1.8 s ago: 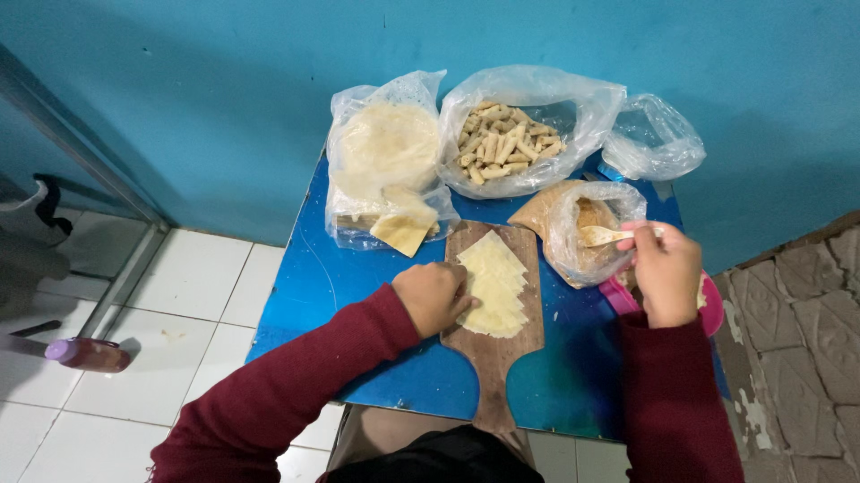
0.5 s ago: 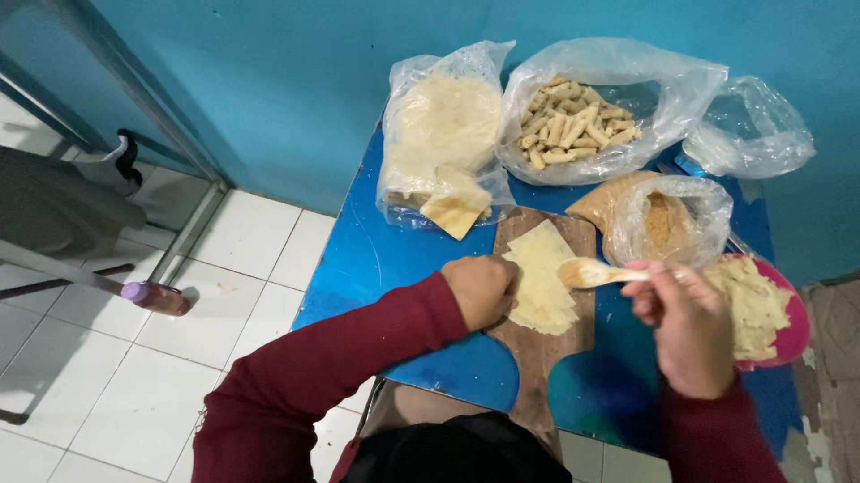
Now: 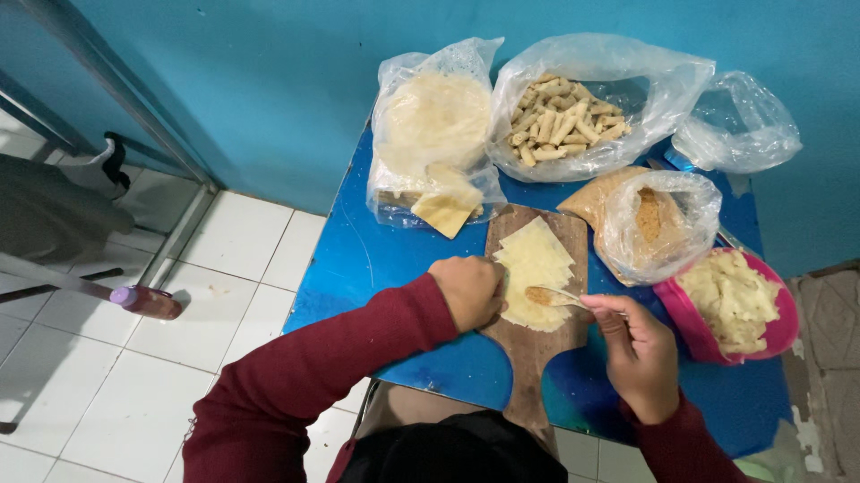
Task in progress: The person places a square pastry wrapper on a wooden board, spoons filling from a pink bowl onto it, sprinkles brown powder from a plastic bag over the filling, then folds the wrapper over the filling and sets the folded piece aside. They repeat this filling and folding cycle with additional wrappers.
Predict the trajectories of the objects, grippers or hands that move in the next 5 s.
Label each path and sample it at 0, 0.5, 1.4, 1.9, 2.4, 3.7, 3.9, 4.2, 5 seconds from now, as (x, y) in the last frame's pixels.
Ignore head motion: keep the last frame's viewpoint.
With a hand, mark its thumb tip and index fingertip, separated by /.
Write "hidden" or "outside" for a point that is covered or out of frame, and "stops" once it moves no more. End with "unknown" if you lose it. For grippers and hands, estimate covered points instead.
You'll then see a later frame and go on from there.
small white plastic spoon: (562, 298) (559, 304) (671, 250) (666, 256) stops
left hand: (505, 306)/(491, 295) (511, 298)/(508, 295) (520, 298)/(534, 291) (526, 301)/(533, 281) (531, 303)/(539, 274) (525, 326)/(524, 303) (529, 309)/(522, 304) (521, 304)/(522, 290) (522, 296)/(523, 291)
right hand: (600, 309)/(588, 298) (604, 309)/(590, 301) (683, 253)/(679, 239) (547, 323)/(568, 322) (543, 319)/(562, 311) (542, 314)/(546, 310) (539, 317)/(543, 314) (538, 310)/(548, 298) (538, 303)/(544, 296)

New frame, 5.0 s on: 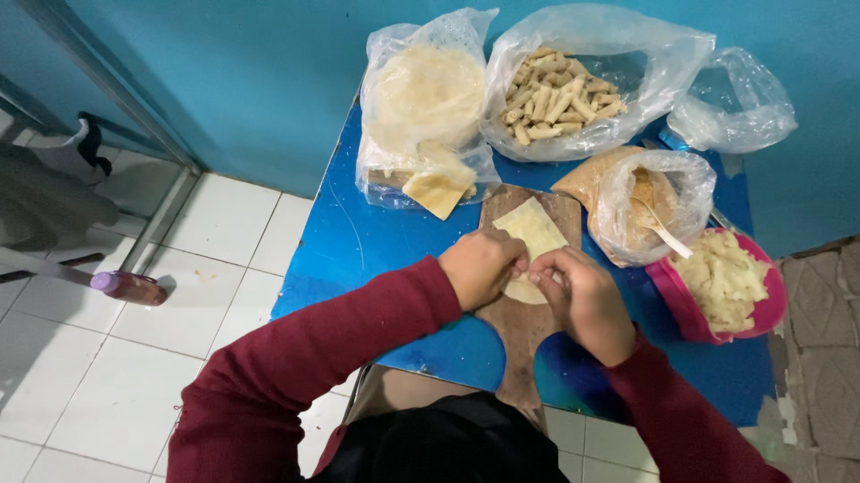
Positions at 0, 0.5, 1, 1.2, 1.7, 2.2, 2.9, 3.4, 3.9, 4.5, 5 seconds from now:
small white plastic spoon: (661, 231) (661, 231) (661, 231) (661, 231) (661, 231) (661, 231) (661, 230) (654, 212) stops
pale yellow pastry wrapper: (527, 275) (526, 271) (526, 264) (521, 260) (538, 244) (531, 266) hidden hidden hidden hidden hidden
left hand: (517, 270)/(519, 265) (515, 270)/(517, 266) (514, 263)/(517, 259) (511, 263)/(520, 249) (514, 269)/(518, 242) (533, 273)/(537, 271) (582, 174)/(587, 145) (519, 265)/(528, 242) (513, 265)/(518, 241) stops
right hand: (535, 276)/(540, 269) (538, 275)/(537, 268) (541, 268)/(535, 259) (540, 273)/(528, 261) (570, 241)/(568, 222) (595, 247)/(595, 237) (651, 244)/(672, 227) (658, 218)/(653, 204) (682, 208)/(670, 198) (687, 211)/(673, 205) (681, 204)/(671, 201)

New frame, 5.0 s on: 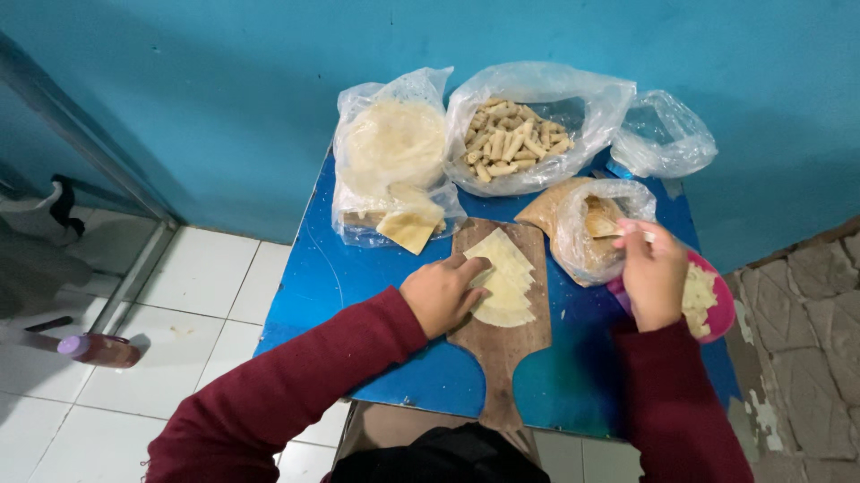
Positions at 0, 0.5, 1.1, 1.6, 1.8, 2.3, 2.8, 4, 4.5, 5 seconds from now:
small white plastic spoon: (613, 231) (620, 230) (562, 273) (533, 290) (530, 290) (529, 293) (545, 286) (609, 255) stops
left hand: (486, 292)/(487, 264) (486, 290)/(484, 268) (467, 277)/(455, 272) (472, 303)/(460, 294) (470, 291)/(462, 287) (477, 295)/(480, 276) (477, 306)/(484, 281) (479, 308)/(491, 284) (478, 311)/(484, 308) (487, 309)/(483, 302)
right hand: (631, 224)/(623, 222) (651, 230)/(641, 226) (602, 257)/(583, 262) (557, 279)/(542, 283) (551, 282)/(539, 284) (549, 287)/(537, 286) (575, 270)/(557, 276) (517, 321)/(524, 312) (512, 321)/(503, 301) (504, 310)/(507, 305)

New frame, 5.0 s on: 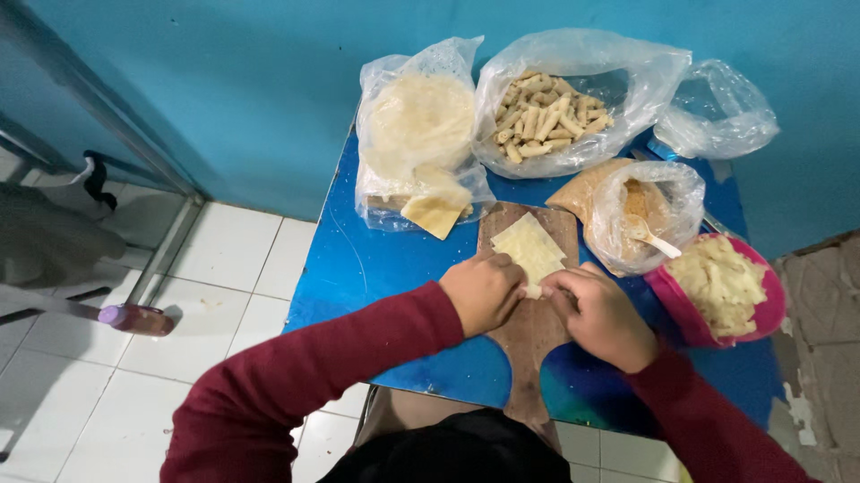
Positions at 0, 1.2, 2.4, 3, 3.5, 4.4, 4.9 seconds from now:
pale yellow pastry wrapper: (532, 288) (531, 254) (527, 250) (529, 250) (529, 250) (529, 246) (532, 238)
left hand: (523, 294)/(518, 287) (523, 260)/(519, 258) (522, 257)/(519, 255) (520, 263)/(525, 252) (522, 259)/(526, 251) (521, 259)/(524, 247) (512, 254)/(530, 235)
right hand: (542, 296)/(545, 290) (527, 276)/(547, 265) (530, 257)/(541, 258) (541, 261)/(538, 249) (541, 254)/(539, 248) (540, 252)/(538, 246) (538, 249)/(541, 240)

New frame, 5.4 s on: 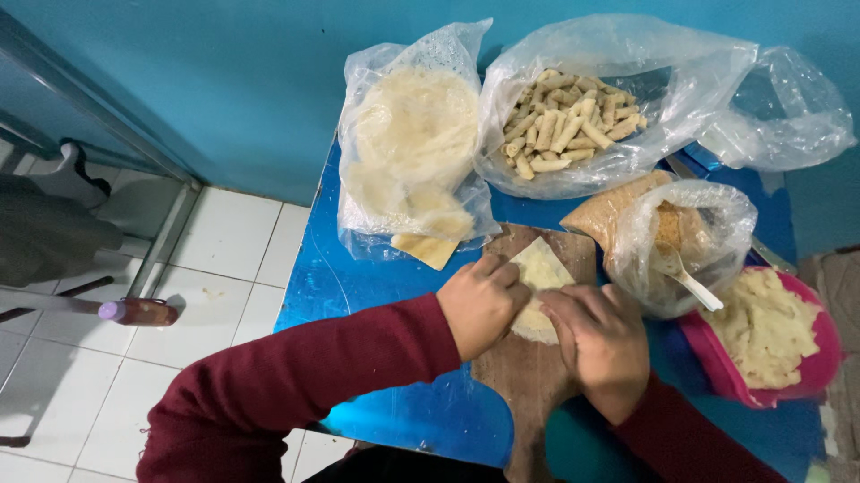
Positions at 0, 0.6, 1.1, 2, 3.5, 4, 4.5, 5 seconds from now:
small white plastic spoon: (685, 278) (685, 278) (685, 278) (685, 278) (715, 259) (587, 312) (574, 314) (583, 314)
pale yellow pastry wrapper: (536, 297) (533, 288) (552, 273) hidden hidden hidden hidden hidden
left hand: (512, 313)/(521, 298) (518, 316)/(524, 275) (542, 316)/(540, 276) (588, 235)/(612, 205) (513, 323)/(503, 301) (509, 316)/(502, 309) (506, 319)/(495, 308) (510, 320)/(515, 300)
right hand: (556, 318)/(543, 300) (550, 309)/(540, 275) (575, 292)/(575, 260) (696, 312)/(748, 265) (762, 266)/(745, 262) (618, 310)/(603, 306) (598, 326)/(593, 315) (609, 316)/(598, 308)

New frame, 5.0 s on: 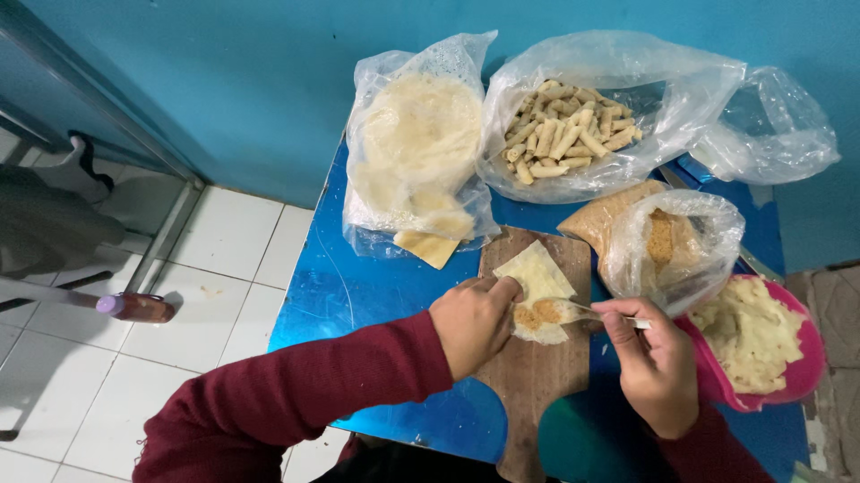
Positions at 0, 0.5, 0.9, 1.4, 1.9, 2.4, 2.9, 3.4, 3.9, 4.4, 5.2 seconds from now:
small white plastic spoon: (580, 313) (687, 285) (680, 280) stops
pale yellow pastry wrapper: (537, 321) (537, 321) (537, 321) (540, 323) (538, 321) (534, 319) (537, 317) (535, 312) (536, 313) (529, 308) (533, 294)
left hand: (509, 315)/(514, 295) (519, 313)/(526, 297) (524, 311)/(529, 294) (520, 317)/(533, 295) (521, 320)/(539, 301) (516, 327)/(528, 313) (528, 321)/(530, 306) (524, 307)/(517, 307) (527, 314)/(527, 302) (520, 309)/(522, 302) (518, 304)/(522, 294)
right hand: (606, 314)/(596, 307) (741, 286)/(723, 289) (684, 294)/(716, 278) (560, 337)/(569, 332) (550, 337)/(566, 302) (552, 333)/(555, 307) (549, 324)/(552, 319) (545, 340)/(540, 330) (545, 324)/(553, 312) (543, 318)/(536, 308) (539, 309)/(544, 298)

